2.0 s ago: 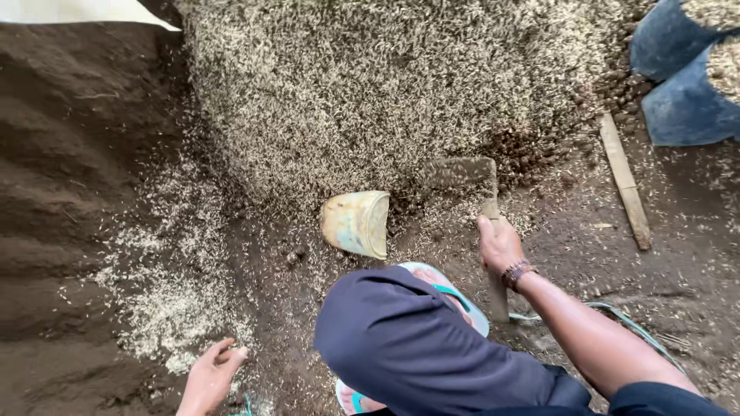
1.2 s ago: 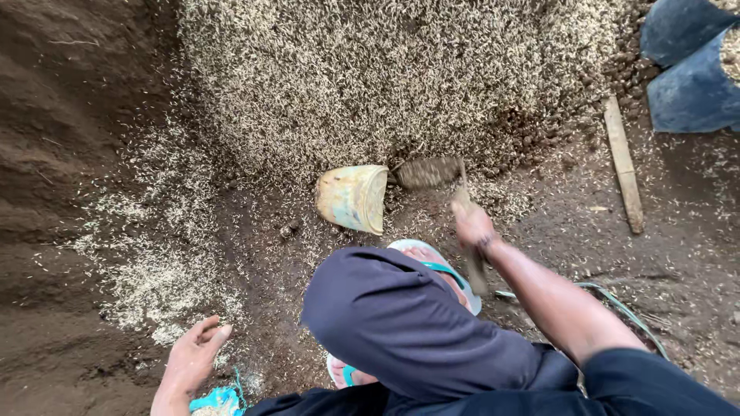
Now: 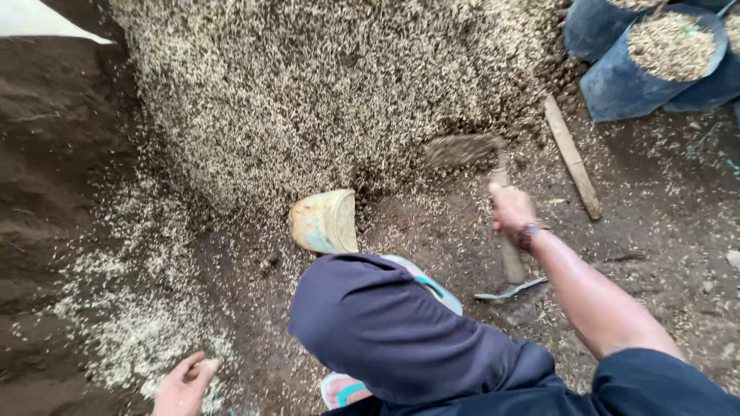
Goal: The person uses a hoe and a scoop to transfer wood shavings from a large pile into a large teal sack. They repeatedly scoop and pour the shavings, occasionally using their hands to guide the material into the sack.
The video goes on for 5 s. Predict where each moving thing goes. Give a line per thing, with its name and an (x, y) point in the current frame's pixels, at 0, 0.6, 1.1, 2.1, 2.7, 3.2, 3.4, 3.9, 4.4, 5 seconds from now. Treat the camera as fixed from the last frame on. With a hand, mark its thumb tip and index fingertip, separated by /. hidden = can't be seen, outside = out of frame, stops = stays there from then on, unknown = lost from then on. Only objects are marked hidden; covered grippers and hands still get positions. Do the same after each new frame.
short hoe with wooden handle: (501, 183) (538, 182) (535, 163) (588, 140) (535, 128) (531, 155) (527, 164) (527, 164) (527, 164) (575, 114)
flat wooden stick: (572, 157) (572, 157) (572, 157) (572, 157) (572, 157) (572, 157) (572, 157) (574, 136) (650, 210) (650, 210)
left hand: (215, 360)/(201, 350) (226, 335)/(210, 325) (230, 340)/(215, 332) (237, 334)/(222, 328) (240, 333)/(224, 327) (244, 328)/(228, 323) (242, 331)/(224, 326) (243, 332)/(225, 326) (249, 323)/(232, 317) (240, 333)/(223, 327)
right hand: (495, 183)/(491, 199) (526, 178)/(521, 200) (525, 165)/(518, 184) (577, 139)/(565, 156) (526, 133)/(520, 152) (527, 148)/(512, 167) (540, 159)/(548, 178) (569, 197)/(580, 189) (528, 210)/(550, 213) (558, 167)/(561, 170)

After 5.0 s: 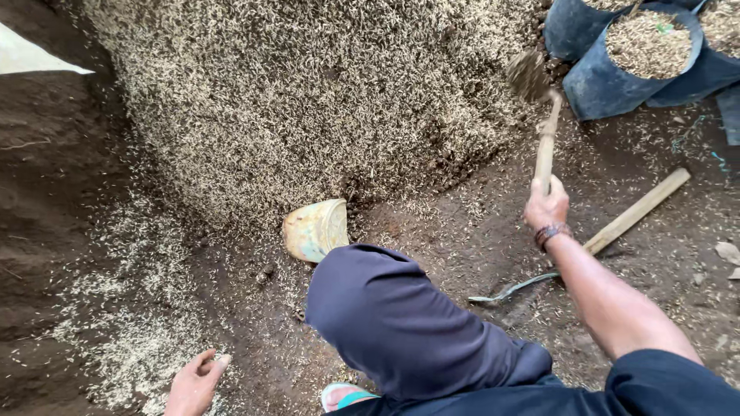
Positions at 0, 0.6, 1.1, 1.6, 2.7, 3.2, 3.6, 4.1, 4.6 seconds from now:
short hoe with wooden handle: (548, 131) (533, 99) (536, 123) (544, 111) (515, 144) (535, 175) (506, 164) (484, 154) (483, 168)
left hand: (228, 357)/(212, 352) (226, 359)/(206, 356) (223, 357)/(205, 351) (224, 357)/(206, 351) (230, 357)/(210, 352) (241, 354)/(220, 346) (245, 342)/(227, 334) (245, 344)/(226, 335) (248, 348)/(230, 339)
right hand: (536, 181)/(539, 183) (527, 135)/(519, 148) (529, 160)/(530, 169) (530, 156)/(533, 160) (508, 191)/(519, 194) (491, 200)/(503, 211) (474, 206)/(506, 199) (457, 190)/(475, 187) (457, 205)/(461, 207)

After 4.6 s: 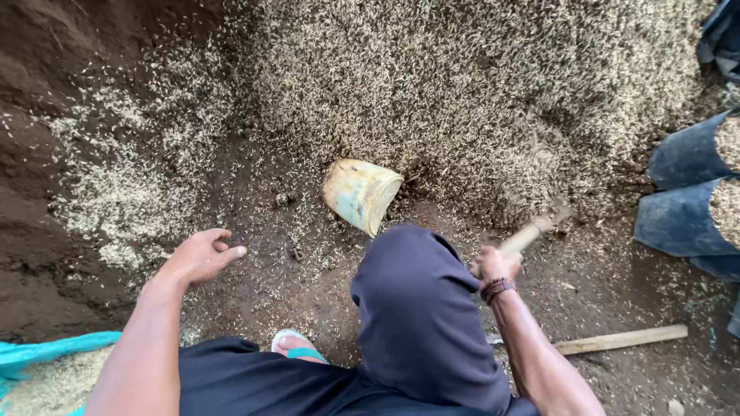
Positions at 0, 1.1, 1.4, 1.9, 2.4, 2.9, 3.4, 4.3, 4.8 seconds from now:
short hoe with wooden handle: (539, 226) (467, 178) (461, 186) (394, 175) (310, 193) (380, 203) (380, 171) (356, 151) (443, 203)
yellowish cut plastic scoop: (361, 194) (361, 194) (356, 191) (281, 172) (191, 236) (191, 235) (197, 235) stops
left hand: (243, 253)/(227, 233) (379, 226)/(351, 194) (362, 202)/(331, 180) (256, 195)/(252, 190) (181, 262)/(178, 275) (237, 229)/(211, 215) (318, 259)/(307, 229) (322, 216)/(321, 218) (316, 201)/(290, 194)
right hand: (495, 244)/(496, 248) (484, 237)/(499, 234) (469, 233)/(481, 228) (409, 224)/(414, 226) (335, 217)/(347, 222) (407, 241)/(412, 245) (394, 211)/(402, 219) (370, 195)/(376, 200) (440, 243)/(446, 248)

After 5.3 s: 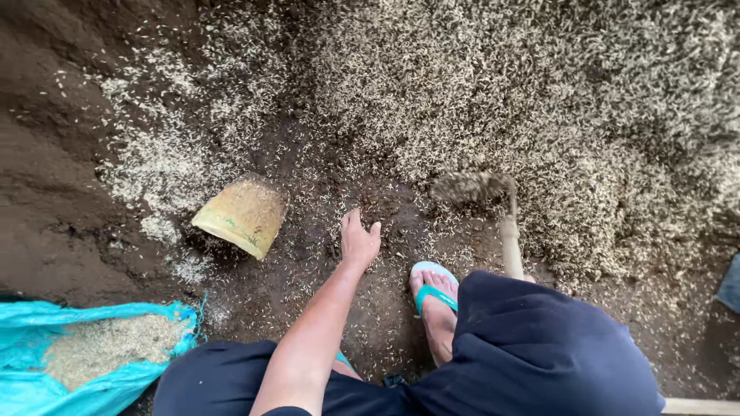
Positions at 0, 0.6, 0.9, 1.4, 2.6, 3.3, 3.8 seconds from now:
short hoe with wooden handle: (509, 229) (506, 171) (517, 172) (344, 217) (532, 169) (657, 278) (643, 304)
yellowish cut plastic scoop: (242, 215) (242, 215) (242, 215) (238, 214) (257, 173) (308, 218) (346, 264)
left hand: (377, 225)/(355, 210) (388, 227)/(368, 211) (378, 220)/(358, 205) (225, 221)/(189, 226) (254, 207)/(255, 206) (263, 208)/(261, 198) (309, 232)/(312, 225)
right hand: (485, 260)/(493, 264) (495, 227)/(508, 231) (501, 230)/(515, 230) (383, 227)/(373, 210) (555, 205)/(561, 182) (613, 296)/(620, 295) (499, 231)/(508, 188)

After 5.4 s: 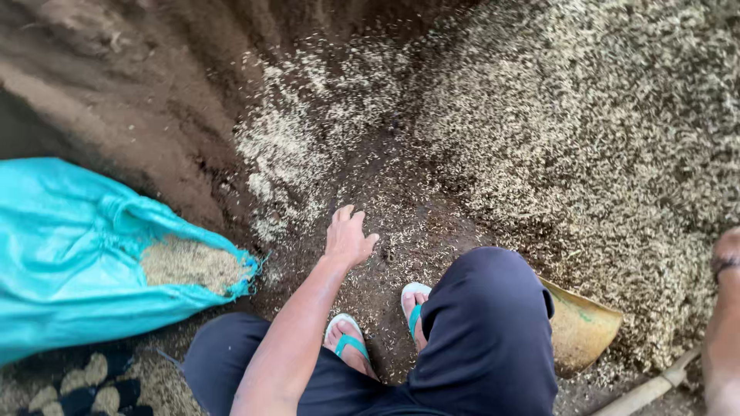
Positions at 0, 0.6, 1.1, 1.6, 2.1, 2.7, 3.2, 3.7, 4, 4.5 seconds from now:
short hoe with wooden handle: (673, 377) (673, 377) (673, 377) (673, 377) (678, 380) (515, 158) (189, 66) (207, 119) (254, 159) (198, 50)
left hand: (375, 238)/(360, 214) (274, 252)/(255, 233) (172, 310)/(145, 302) (207, 274)/(191, 252) (240, 284)/(224, 266) (236, 220)/(209, 206) (176, 158)/(126, 170) (174, 154)/(109, 165) (182, 160)/(123, 170) (196, 168)/(143, 178)

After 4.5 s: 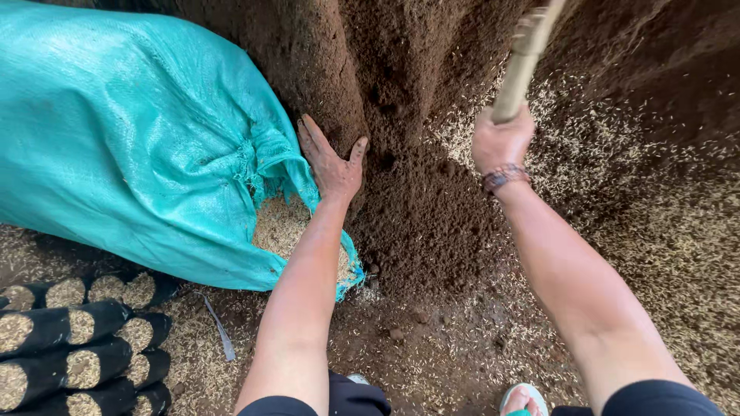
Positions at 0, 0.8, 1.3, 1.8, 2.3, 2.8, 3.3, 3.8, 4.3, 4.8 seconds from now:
short hoe with wooden handle: (530, 40) (513, 93) (436, 195) outside (406, 54) (480, 125) (401, 166) (472, 173) (462, 212) (461, 244)
left hand: (366, 139)/(305, 116) (367, 138)/(305, 115) (367, 139)/(306, 115) (360, 97)/(292, 81) (335, 93)/(298, 75) (355, 147)/(298, 118) (358, 144)/(302, 118) (403, 209)/(396, 158) (393, 212)/(400, 199) (427, 242)/(400, 216)
right hand: (484, 120)/(495, 109) (454, 166)/(462, 165) (442, 247)/(447, 239) (407, 4)/outside (456, 124)/(453, 112) (482, 196)/(489, 184) (398, 226)/(404, 222) (466, 237)/(474, 228) (466, 265)/(476, 256) (455, 292)/(464, 288)

